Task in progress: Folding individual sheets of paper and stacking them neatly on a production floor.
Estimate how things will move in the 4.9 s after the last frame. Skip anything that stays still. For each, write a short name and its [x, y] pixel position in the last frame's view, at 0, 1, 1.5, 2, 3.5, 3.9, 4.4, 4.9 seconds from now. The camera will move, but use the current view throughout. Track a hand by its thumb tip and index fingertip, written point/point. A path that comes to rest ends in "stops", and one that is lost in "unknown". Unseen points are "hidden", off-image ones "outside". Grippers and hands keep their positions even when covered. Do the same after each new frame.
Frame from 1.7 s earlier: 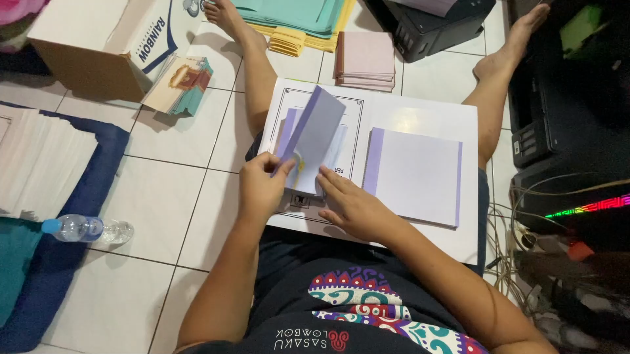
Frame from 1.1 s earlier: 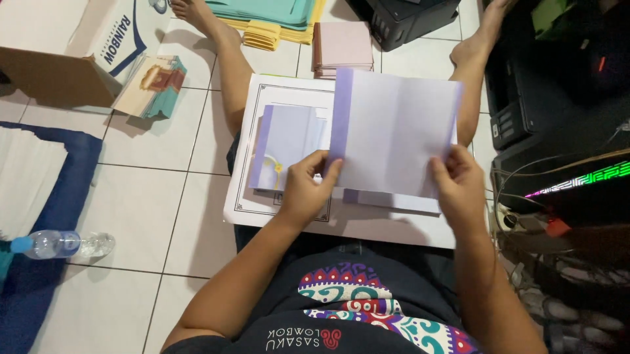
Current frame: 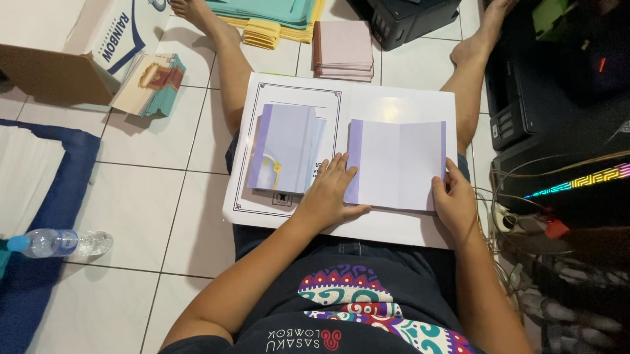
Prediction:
left hand: [371, 210]/[357, 168] [371, 209]/[359, 166] [371, 208]/[359, 169] [371, 173]/[374, 148] [381, 134]/[393, 126] [380, 137]/[394, 126] [379, 139]/[393, 116] [389, 177]/[393, 151]
right hand: [438, 181]/[447, 160] [437, 181]/[448, 154] [393, 180]/[391, 157] [381, 176]/[391, 148] [382, 216]/[385, 177] [378, 215]/[387, 175] [399, 150]/[407, 128] [399, 167]/[412, 145]

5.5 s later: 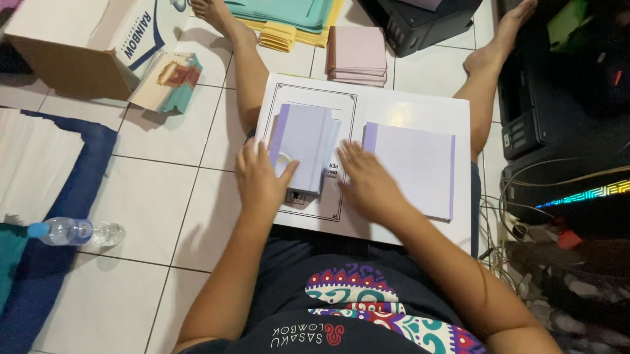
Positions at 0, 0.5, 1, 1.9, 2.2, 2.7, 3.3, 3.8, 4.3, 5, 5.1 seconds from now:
lavender folded sheet with purple edges: [299, 148] [306, 133] [423, 137] [415, 165] [413, 165] [414, 165] [413, 166] [411, 166] [409, 173] stops
left hand: [298, 163]/[264, 145] [297, 155]/[289, 152] [375, 159]/[370, 148] [389, 208]/[379, 168] [386, 208]/[380, 172] [386, 207]/[380, 172] [385, 208]/[378, 171] [385, 207]/[379, 171] [386, 208]/[379, 172] [390, 178]/[389, 158] [391, 174]/[389, 154]
right hand: [340, 181]/[336, 151] [315, 190]/[319, 160] [448, 175]/[457, 154] [445, 190]/[462, 173] [445, 191]/[461, 174] [443, 192]/[460, 174] [443, 193]/[459, 176] [438, 194]/[461, 172] [400, 168]/[412, 144] [395, 164]/[408, 140] [394, 170]/[407, 146]

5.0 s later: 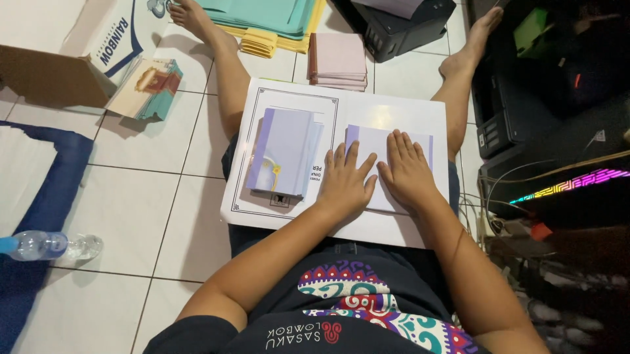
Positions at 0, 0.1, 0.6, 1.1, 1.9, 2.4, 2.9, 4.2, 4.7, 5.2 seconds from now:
lavender folded sheet with purple edges: [281, 151] [281, 151] [281, 151] [281, 151] [281, 151] [281, 151] [281, 151] [281, 151] [306, 139] [427, 150]
left hand: [375, 176]/[374, 156] [375, 172]/[373, 152] [376, 172]/[369, 150] [396, 152]/[401, 134] [378, 150]/[389, 130] [379, 153]/[385, 132] [396, 174]/[398, 150] [288, 172]/[267, 163] [297, 160]/[290, 159] [374, 171]/[366, 145]
right hand: [379, 162]/[391, 138] [379, 168]/[390, 144] [382, 165]/[388, 143] [401, 166]/[407, 144] [391, 174]/[393, 147] [396, 182]/[395, 155] [401, 180]/[402, 154] [305, 203]/[302, 167] [321, 186]/[322, 152] [457, 173]/[462, 160]

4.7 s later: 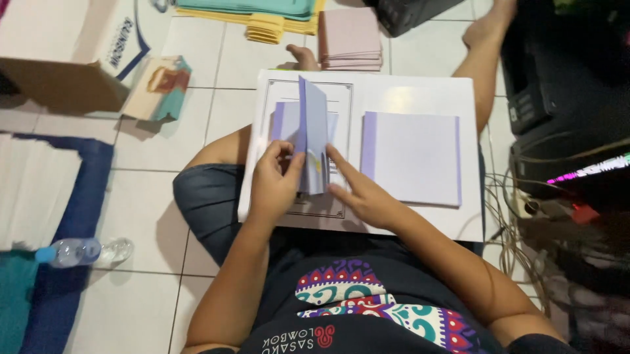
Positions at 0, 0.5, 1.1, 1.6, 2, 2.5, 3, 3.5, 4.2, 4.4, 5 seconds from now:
lavender folded sheet with purple edges: [312, 136] [448, 141] [424, 159] [422, 158] [420, 159] stops
left hand: [304, 157]/[296, 157] [386, 166]/[377, 139] [399, 205]/[386, 159] [397, 204]/[383, 159] [398, 203]/[382, 158] [397, 204]/[381, 160] [397, 203]/[381, 160] [396, 199]/[381, 161] [399, 204]/[379, 161] [401, 203]/[379, 161] [416, 135]/[424, 117]
right hand: [329, 186]/[330, 147] [481, 166]/[488, 151] [459, 175]/[474, 157] [453, 177]/[478, 156] [451, 184]/[471, 169] [417, 182]/[429, 164] [422, 182]/[417, 157] [428, 151]/[419, 127] [424, 146]/[417, 122] [424, 177]/[415, 148] [432, 186]/[423, 165]

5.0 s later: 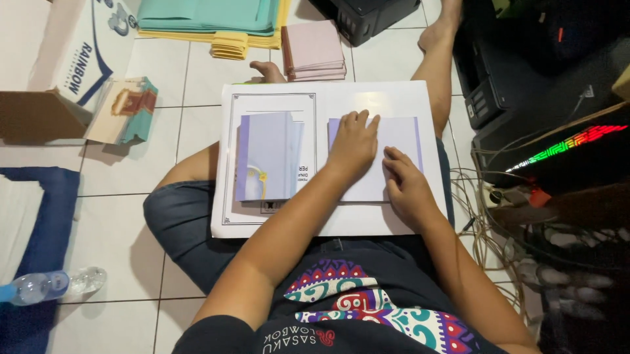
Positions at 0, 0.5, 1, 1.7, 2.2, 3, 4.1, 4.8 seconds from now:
left hand: [373, 135]/[378, 119] [366, 132]/[373, 116] [358, 129]/[372, 121] [352, 128]/[362, 105] [351, 125]/[362, 105] [279, 194]/[281, 179] [248, 184]/[234, 175] [239, 177]/[233, 176]
right hand: [392, 181]/[382, 163] [381, 206]/[379, 172] [379, 206]/[379, 167] [374, 169]/[366, 144] [376, 161]/[375, 136] [373, 180]/[375, 155] [283, 217]/[274, 183] [281, 216]/[274, 185]

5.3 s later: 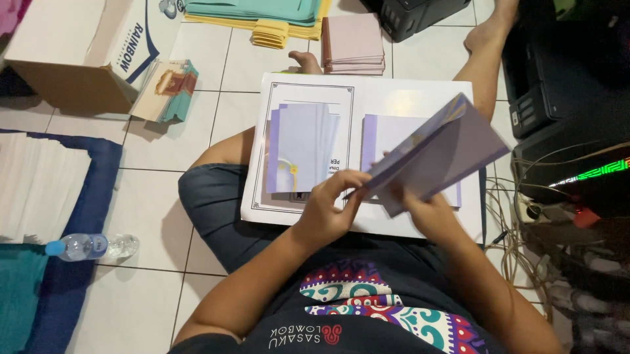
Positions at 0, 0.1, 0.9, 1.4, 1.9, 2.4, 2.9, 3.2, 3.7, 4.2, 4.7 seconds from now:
lavender folded sheet with purple edges: [436, 152] [436, 144] [415, 157] [415, 158] [414, 158] [410, 161] stops
left hand: [370, 190]/[364, 189] [374, 178]/[365, 177] [385, 203]/[380, 170] [382, 202]/[377, 170] [384, 202]/[375, 170] [383, 202]/[374, 170] [384, 200]/[374, 169] [385, 200]/[373, 169] [418, 153]/[417, 126] [399, 135]/[396, 114] [401, 133]/[397, 111]
right hand: [397, 189]/[393, 184] [419, 180]/[426, 185] [440, 172]/[467, 145] [441, 173]/[467, 146] [441, 173]/[467, 146] [404, 185]/[401, 154] [398, 162]/[408, 137] [406, 146]/[413, 123] [422, 168]/[433, 143] [408, 197]/[411, 165] [420, 153]/[431, 130]

